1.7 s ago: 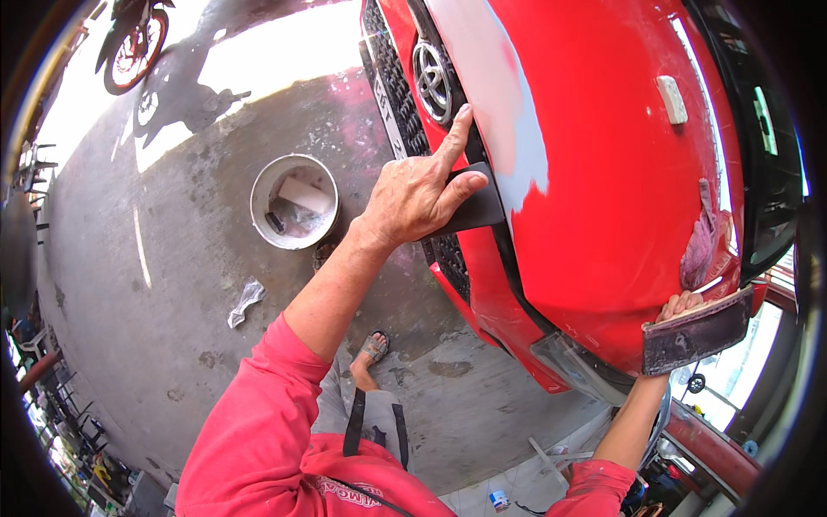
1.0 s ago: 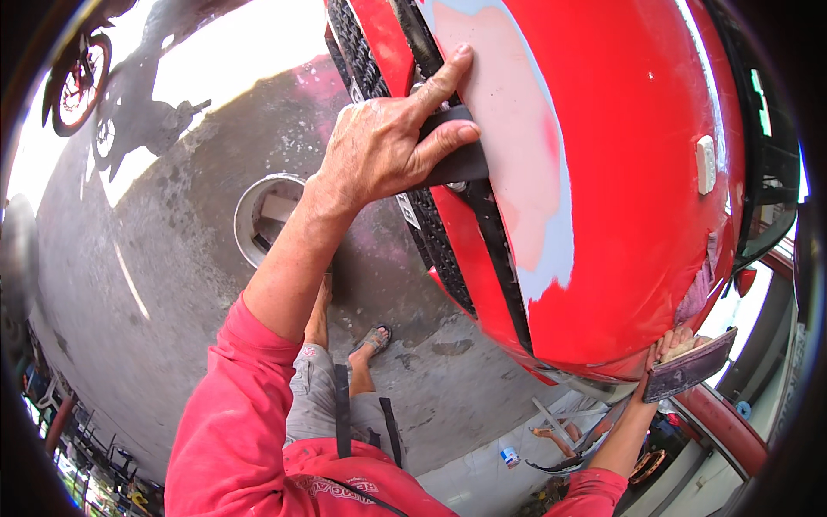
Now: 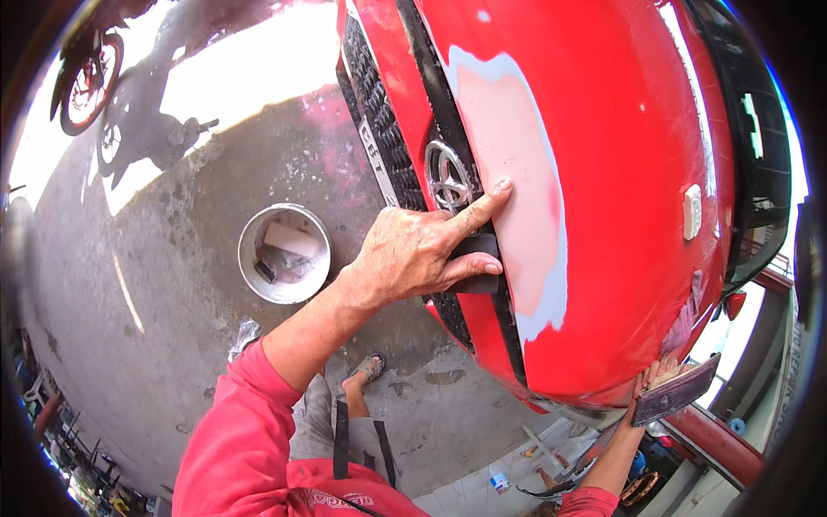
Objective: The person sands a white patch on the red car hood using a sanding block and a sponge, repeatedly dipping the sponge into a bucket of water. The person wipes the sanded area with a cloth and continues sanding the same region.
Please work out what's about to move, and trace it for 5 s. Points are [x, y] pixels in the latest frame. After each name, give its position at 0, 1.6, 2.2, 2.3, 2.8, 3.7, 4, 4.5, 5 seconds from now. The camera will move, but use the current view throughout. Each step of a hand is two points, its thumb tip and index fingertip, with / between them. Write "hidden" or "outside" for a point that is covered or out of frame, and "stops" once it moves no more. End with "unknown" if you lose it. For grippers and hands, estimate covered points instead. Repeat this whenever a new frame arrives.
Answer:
small black sanding block: [474, 264] hidden [550, 335] [548, 336] [530, 352] [470, 364] [366, 295] [308, 256] [303, 255]
long hand sander with handle: [676, 390] [666, 388] [665, 390] [664, 390] [650, 384] [654, 386] [663, 377] [644, 362] [451, 337]
left hand: [490, 274]/[496, 183] outside [539, 382]/[572, 373] [539, 383]/[572, 375] [527, 397]/[560, 395] [468, 392]/[490, 379] [385, 337]/[372, 308] [337, 306]/[301, 274] [408, 403]/[433, 369]
right hand: [684, 368]/[668, 368] [675, 371]/[660, 369] [674, 372]/[661, 367] [675, 370]/[662, 365] [671, 365]/[662, 360] [678, 365]/[663, 362] [675, 366]/[663, 355] [643, 364]/[632, 347] [420, 350]/[416, 336]

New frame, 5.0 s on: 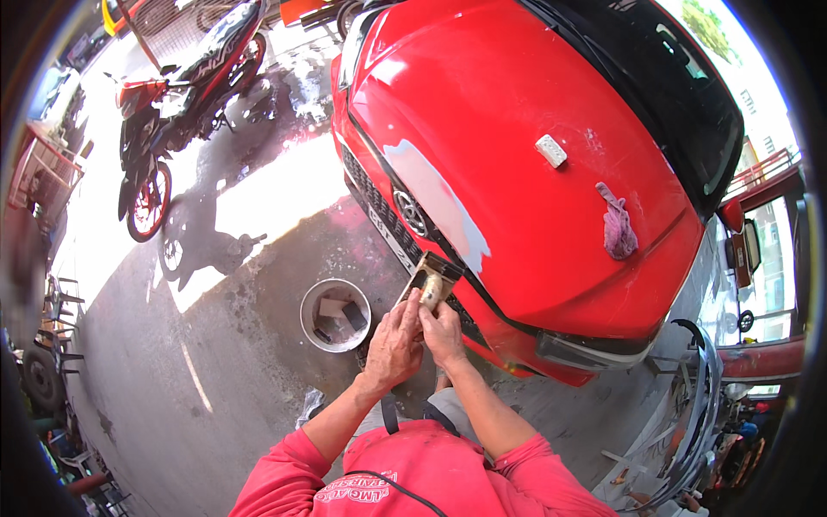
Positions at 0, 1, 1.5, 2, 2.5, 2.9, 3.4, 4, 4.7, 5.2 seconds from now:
long hand sander with handle: [430, 287] [324, 449] [317, 379] [337, 330] [335, 332] [333, 333] [340, 274] [535, 163] [417, 218] [482, 267]
pink cloth: [618, 229] [578, 218] [538, 250] [557, 244] [579, 239] [565, 240] [559, 207] [549, 174] [574, 200] [584, 245]
left hand: [416, 338]/[414, 291] [323, 444]/[307, 442] [297, 368]/[303, 369] [332, 325]/[322, 320] [332, 335]/[328, 332] [324, 321]/[318, 321] [328, 265]/[318, 250] [535, 148]/[532, 126] [391, 211]/[409, 200] [476, 262]/[451, 234]
right hand: [417, 304]/[418, 305] [565, 226]/[579, 205] [521, 271]/[544, 230] [533, 259]/[562, 218] [541, 256]/[582, 221] [544, 250]/[574, 222] [536, 212]/[580, 185] [533, 173]/[545, 159] [563, 196]/[573, 189] [558, 254]/[586, 222]

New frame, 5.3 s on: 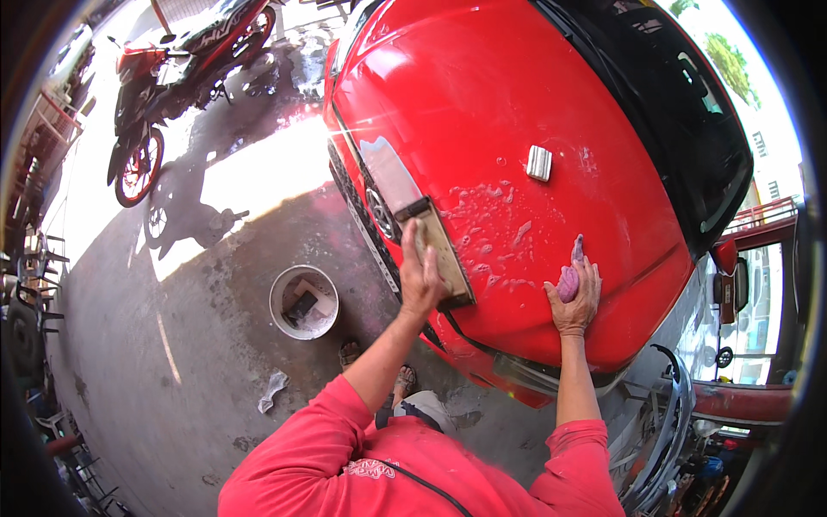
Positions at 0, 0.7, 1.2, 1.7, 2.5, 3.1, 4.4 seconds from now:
long hand sander with handle: [435, 255] [355, 171] [345, 137] [352, 122] [382, 185] [375, 171] [343, 125]
pink cloth: [569, 280] [546, 262] [558, 268] [574, 275] [567, 278] [570, 283] [567, 273]
left hand: [423, 243]/[402, 214] [341, 165]/[327, 144] [335, 124]/[324, 112] [341, 114]/[333, 99] [365, 157]/[358, 138] [358, 144]/[352, 124] [332, 105]/[329, 95]
right hand: [543, 282]/[576, 259] [536, 264]/[555, 245] [549, 267]/[568, 252] [561, 272]/[583, 258] [555, 277]/[577, 263] [558, 276]/[580, 263] [556, 270]/[578, 255]

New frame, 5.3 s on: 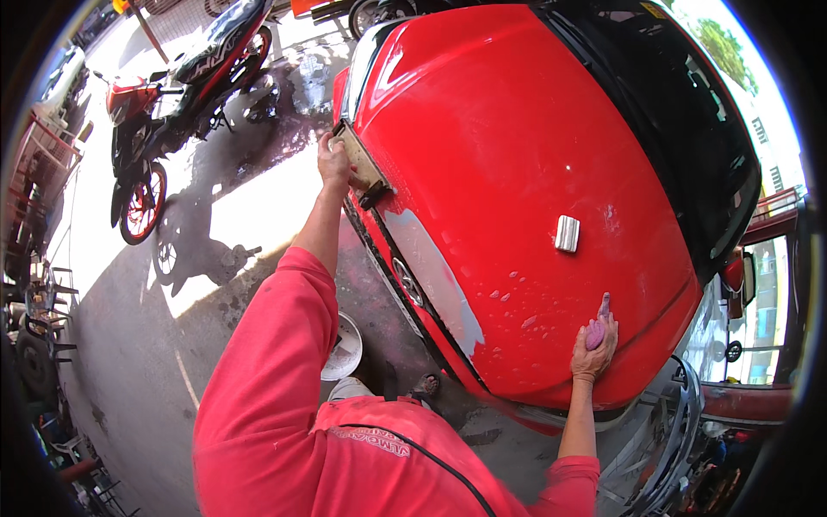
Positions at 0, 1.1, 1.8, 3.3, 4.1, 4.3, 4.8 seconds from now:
long hand sander with handle: [359, 164] [390, 191] [399, 232] [382, 200] [468, 328] [495, 363] [495, 380]
pink cloth: [594, 332] [597, 338] [589, 343] [586, 333] [575, 334] stops
left hand: [344, 146]/[338, 135] [373, 167]/[365, 154] [381, 195]/[380, 183] [367, 174]/[360, 161] [450, 322]/[442, 299] [475, 348]/[471, 326] [481, 365]/[479, 344]
right hand: [585, 329]/[606, 316] [587, 334]/[608, 322] [581, 339]/[603, 326] [577, 331]/[596, 314] [567, 337]/[577, 318] stops

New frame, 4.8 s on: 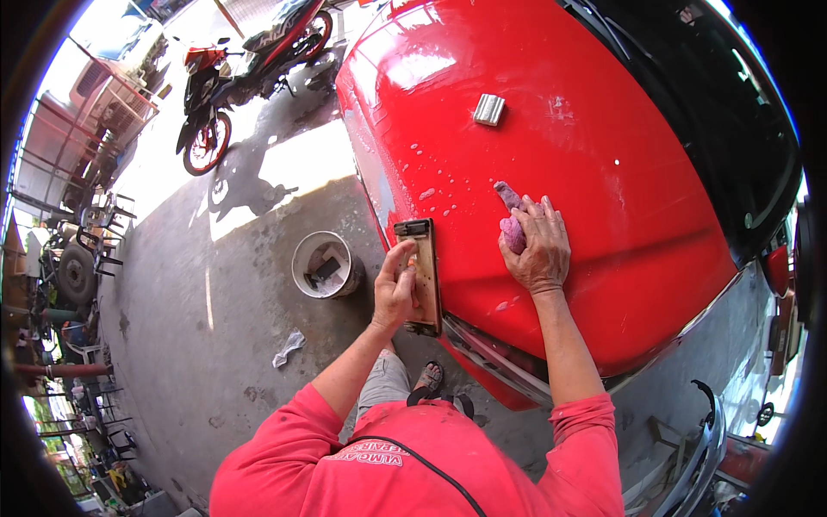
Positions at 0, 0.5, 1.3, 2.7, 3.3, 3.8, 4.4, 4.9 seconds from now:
long hand sander with handle: [419, 277] [420, 284] [369, 195] [394, 243] [380, 230] [374, 214] [400, 254] [400, 240]
left hand: [401, 252]/[402, 228] [406, 252]/[408, 229] [357, 177]/[354, 166] [388, 221]/[380, 210] [376, 205]/[367, 195] [373, 193]/[366, 187] [391, 228]/[383, 214] [395, 216]/[386, 203]

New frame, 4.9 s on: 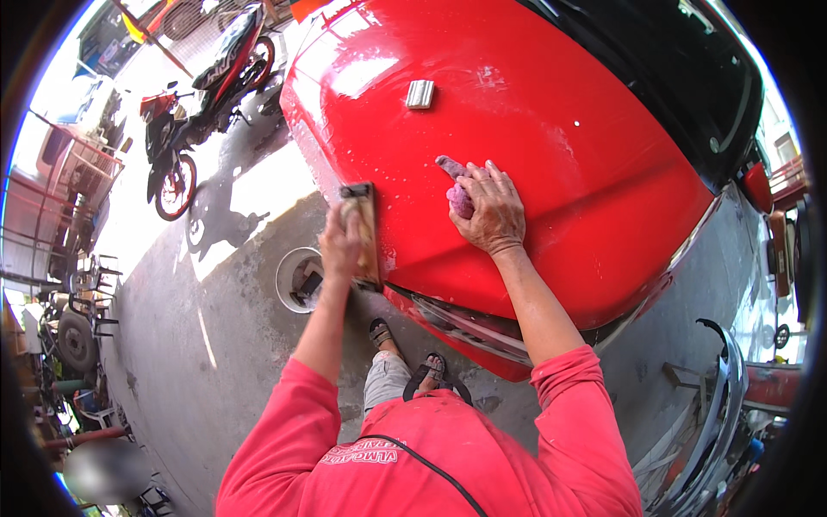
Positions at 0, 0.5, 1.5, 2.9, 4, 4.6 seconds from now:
long hand sander with handle: [360, 237] [363, 236] [358, 231] [331, 196] [311, 174] [319, 167]
pink cloth: [459, 198] [462, 197] [471, 189] [471, 193] hidden [485, 194]
left hand: [351, 215]/[341, 205] [352, 214]/[342, 205] [343, 213]/[334, 208] [323, 178]/[316, 175] [292, 156]/[284, 152] [306, 149]/[301, 145]
right hand: [453, 209]/[460, 179] [456, 203]/[461, 177] [463, 196]/[468, 170] [463, 197]/[467, 172] unknown

